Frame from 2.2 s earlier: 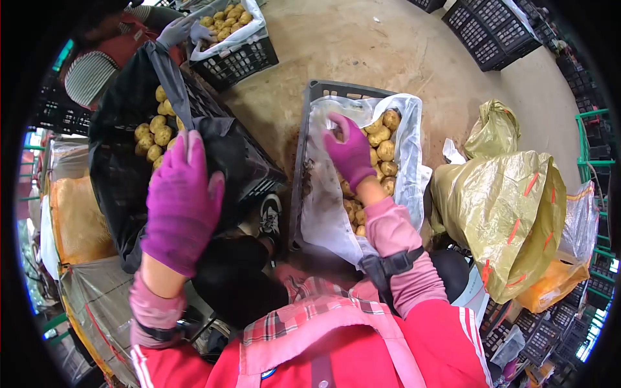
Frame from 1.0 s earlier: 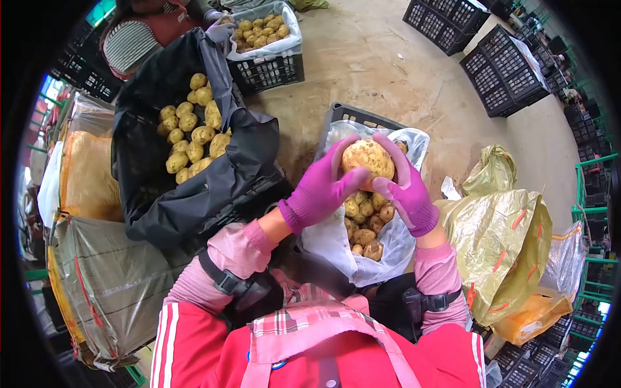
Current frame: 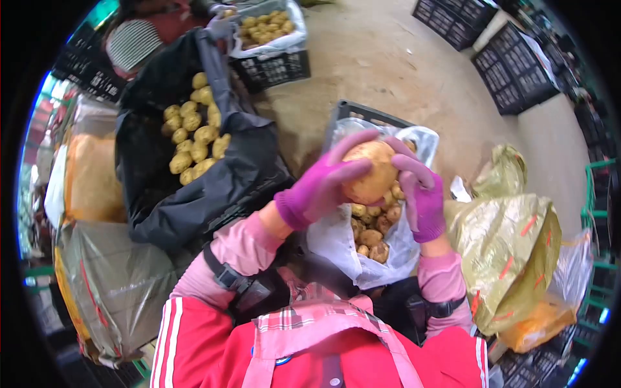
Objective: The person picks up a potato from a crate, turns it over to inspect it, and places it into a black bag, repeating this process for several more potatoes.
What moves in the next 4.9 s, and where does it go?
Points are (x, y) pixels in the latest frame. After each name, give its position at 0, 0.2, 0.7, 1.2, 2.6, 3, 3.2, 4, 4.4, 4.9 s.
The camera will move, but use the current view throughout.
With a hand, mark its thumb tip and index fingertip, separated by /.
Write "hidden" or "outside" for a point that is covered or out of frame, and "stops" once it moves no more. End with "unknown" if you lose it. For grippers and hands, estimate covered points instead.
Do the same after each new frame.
large yellow potato: (370, 172) (347, 152) (257, 128) (197, 118) stops
large smooth round potato: hidden hidden hidden hidden (355, 175) (366, 165) (363, 163) (359, 176) (354, 176) (251, 159)
left hand: (367, 153)/(383, 139) (282, 143)/(310, 114) (180, 112)/(204, 98) (363, 200)/(367, 170) (362, 172)/(365, 150) (378, 162)/(377, 144) (356, 130)/(366, 133) (362, 150)/(390, 158) (353, 187)/(357, 153) (189, 178)/(219, 143)
right hand: (401, 174)/(393, 149) (417, 153)/(404, 142) (413, 153)/(406, 141) (352, 176)/(353, 162) (384, 174)/(375, 151) (382, 188)/(381, 156) (377, 189)/(386, 146) (404, 175)/(395, 160) (382, 206)/(387, 160) (420, 181)/(410, 161)

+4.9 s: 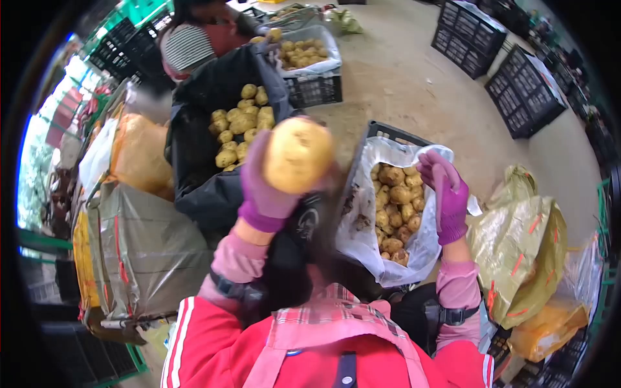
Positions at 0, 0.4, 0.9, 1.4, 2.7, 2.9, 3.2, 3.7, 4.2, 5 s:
large smooth round potato: (298, 155) (208, 127) (226, 133) stops
speckled yellow potato: hidden hidden hidden hidden (394, 181) (400, 175) (411, 187) (324, 162) (248, 146) (248, 146)
left hand: (271, 138)/(292, 123) (215, 123)/(209, 105) (395, 185)/(398, 172) (390, 184)/(391, 163) (399, 160)/(401, 153) (410, 175)/(404, 148) (415, 196)/(411, 152) (278, 136)/(249, 97) (394, 201)/(407, 171) (394, 159)/(389, 142)
right hand: (435, 165)/(428, 153) (437, 216)/(435, 195) (408, 189)/(411, 181) (396, 199)/(403, 188) (421, 162)/(416, 151) (419, 164)/(424, 145) (434, 158)/(424, 158) (398, 187)/(399, 183) (371, 241)/(377, 232) (409, 143)/(395, 139)

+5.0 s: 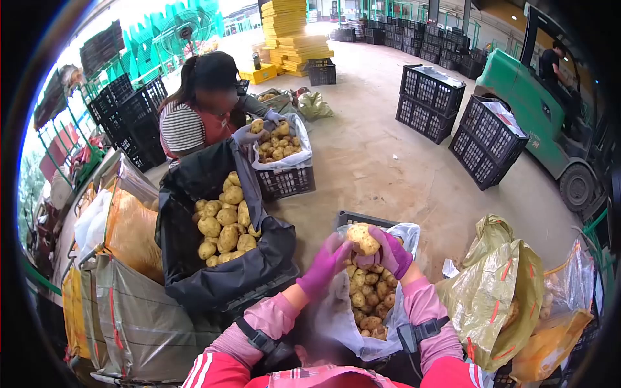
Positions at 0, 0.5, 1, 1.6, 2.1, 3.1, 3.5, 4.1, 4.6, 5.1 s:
large oval yellow potato: (362, 239) (357, 250) (352, 261) (360, 263) (341, 261) (332, 253) (356, 251) (373, 260) (196, 202) (212, 222)
left hand: (354, 253)/(350, 237) (357, 273)/(363, 259) (343, 243)/(363, 255) (354, 245)/(363, 254) (365, 267)/(354, 251) (350, 250)/(352, 237) (356, 243)/(360, 239) (375, 272)/(372, 239) (233, 226)/(208, 208) (337, 261)/(342, 248)
right hand: (368, 235)/(357, 232) (338, 277)/(337, 254) (361, 267)/(369, 235) (373, 253)/(371, 234) (383, 255)/(375, 231) (357, 270)/(372, 233) (363, 266)/(380, 230) (384, 244)/(379, 238) (378, 254)/(373, 250) (365, 311)/(370, 306)

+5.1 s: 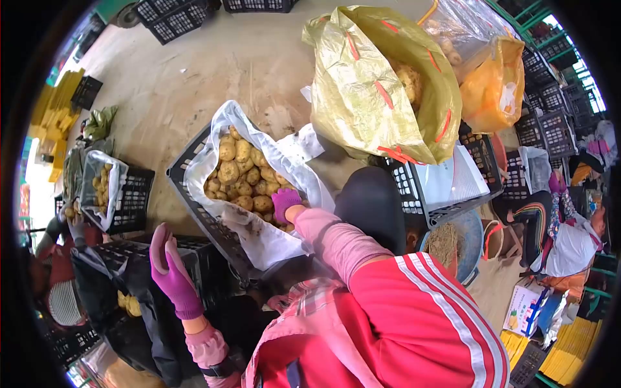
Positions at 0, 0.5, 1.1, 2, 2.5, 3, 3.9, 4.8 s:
large oval yellow potato: (129, 309) (148, 300) (148, 300) (148, 300) (148, 300) (148, 300) hidden hidden
yellow potato with brown patch: hidden hidden hidden (188, 211) (190, 223) (189, 218) (184, 217) (193, 224)
left hand: (168, 242)/(160, 227) (198, 226)/(181, 209) (185, 240)/(170, 225) (178, 233)/(177, 225) (177, 226)/(180, 210) (180, 218)/(179, 210) (203, 227)/(164, 211) (208, 227)/(184, 208)
right hand: (274, 209)/(275, 200) (285, 218)/(274, 202) (273, 224)/(267, 208) (195, 219)/(185, 205) (180, 209)/(179, 203) (186, 205)/(179, 193) (180, 224)/(175, 196) (203, 230)/(190, 199)

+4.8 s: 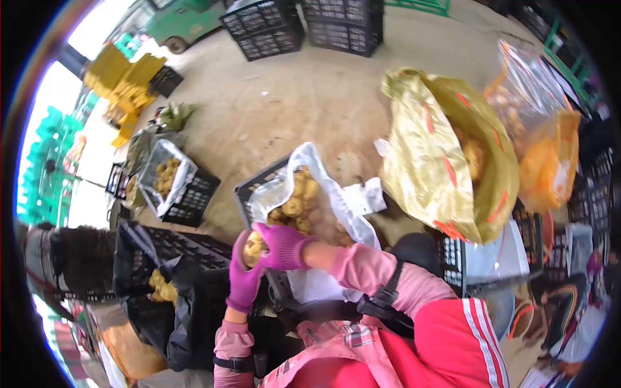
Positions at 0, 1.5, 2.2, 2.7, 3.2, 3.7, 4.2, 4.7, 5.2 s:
yellow potato with brown patch: (254, 249) (258, 237) (255, 240) (248, 245) (251, 244) (252, 243) (248, 250) (253, 247) (243, 238)
left hand: (267, 257)/(249, 233) (246, 245)/(242, 230) (245, 245)/(261, 234) (247, 248)/(244, 232) (240, 248)/(247, 235) (257, 249)/(240, 226) (241, 250)/(239, 231) (242, 244)/(243, 228) (233, 240)/(239, 228)
right hand: (262, 257)/(256, 226) (248, 232)/(256, 215) (243, 255)/(240, 219) (259, 254)/(241, 222) (266, 241)/(242, 221) (262, 250)/(242, 225) (265, 243)/(242, 225) (262, 239)/(245, 220) (243, 258)/(233, 219)

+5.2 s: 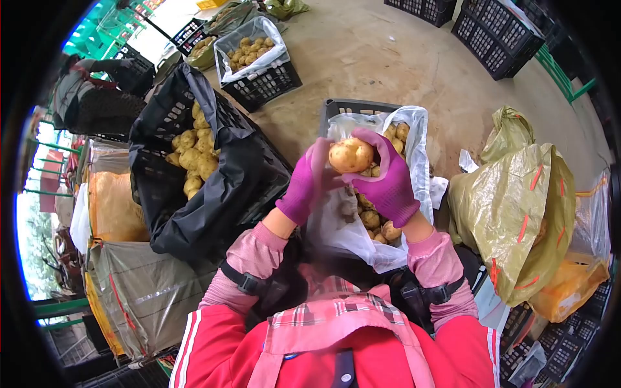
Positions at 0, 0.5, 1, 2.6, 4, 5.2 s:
yellow potato with brown patch: (350, 156) (340, 162) (142, 180) hidden hidden hidden
large knobby muddy potato: hidden hidden hidden hidden (351, 146) (534, 201)
left hand: (336, 149)/(342, 142) (330, 157)/(332, 136) (150, 167)/(122, 163) (338, 173)/(341, 153) (350, 160)/(335, 126) (329, 142)/(340, 137)
right hand: (343, 177)/(357, 131) (351, 160)/(355, 136) (375, 144)/(371, 136) (351, 218)/(352, 205) (351, 147)/(361, 126) (535, 218)/(564, 202)

